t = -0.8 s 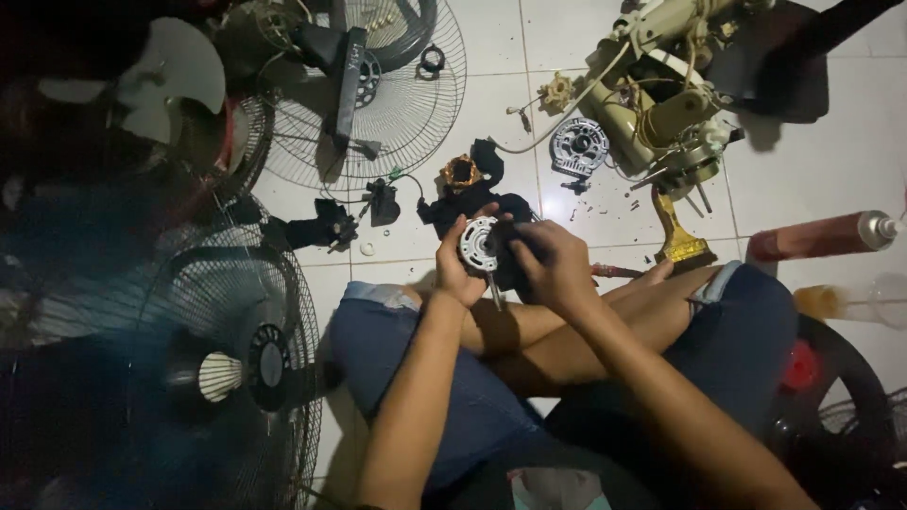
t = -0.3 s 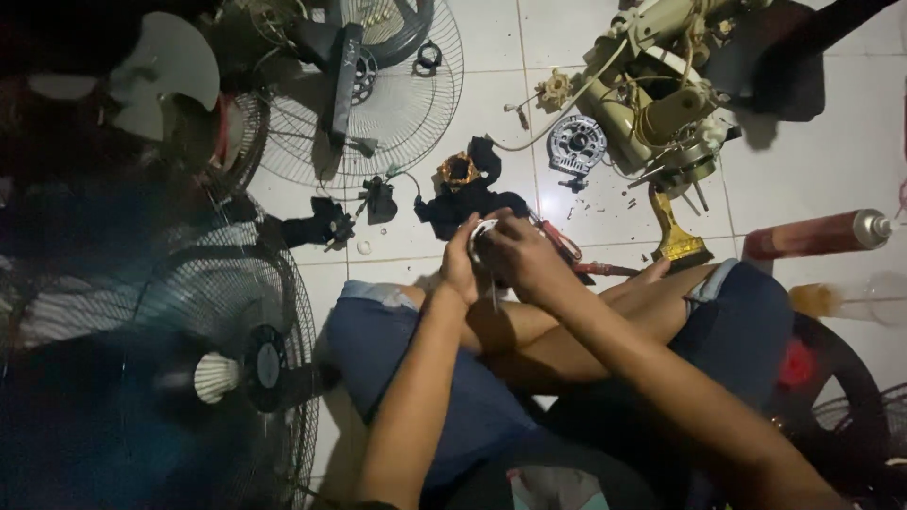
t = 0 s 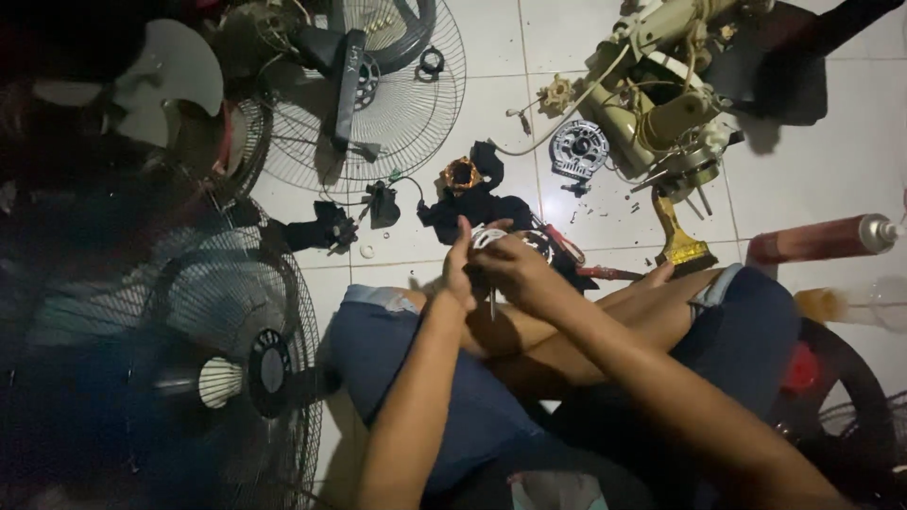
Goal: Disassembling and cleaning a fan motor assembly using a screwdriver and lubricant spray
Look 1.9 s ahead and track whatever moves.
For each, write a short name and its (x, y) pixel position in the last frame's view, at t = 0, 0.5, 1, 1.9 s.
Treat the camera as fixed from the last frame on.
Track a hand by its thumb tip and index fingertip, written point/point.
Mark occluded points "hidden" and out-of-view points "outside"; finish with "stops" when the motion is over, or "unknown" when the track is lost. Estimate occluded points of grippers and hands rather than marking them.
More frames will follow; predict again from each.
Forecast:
small dark cleaning rag: (482, 265) (490, 272) (469, 251) (542, 229)
left hand: (464, 216)/(509, 219) (460, 217)/(509, 217) (446, 230)/(487, 220) (447, 217)/(495, 209)
right hand: (489, 265)/(473, 252) (494, 271)/(476, 266) (481, 260)/(468, 231) (532, 231)/(524, 212)

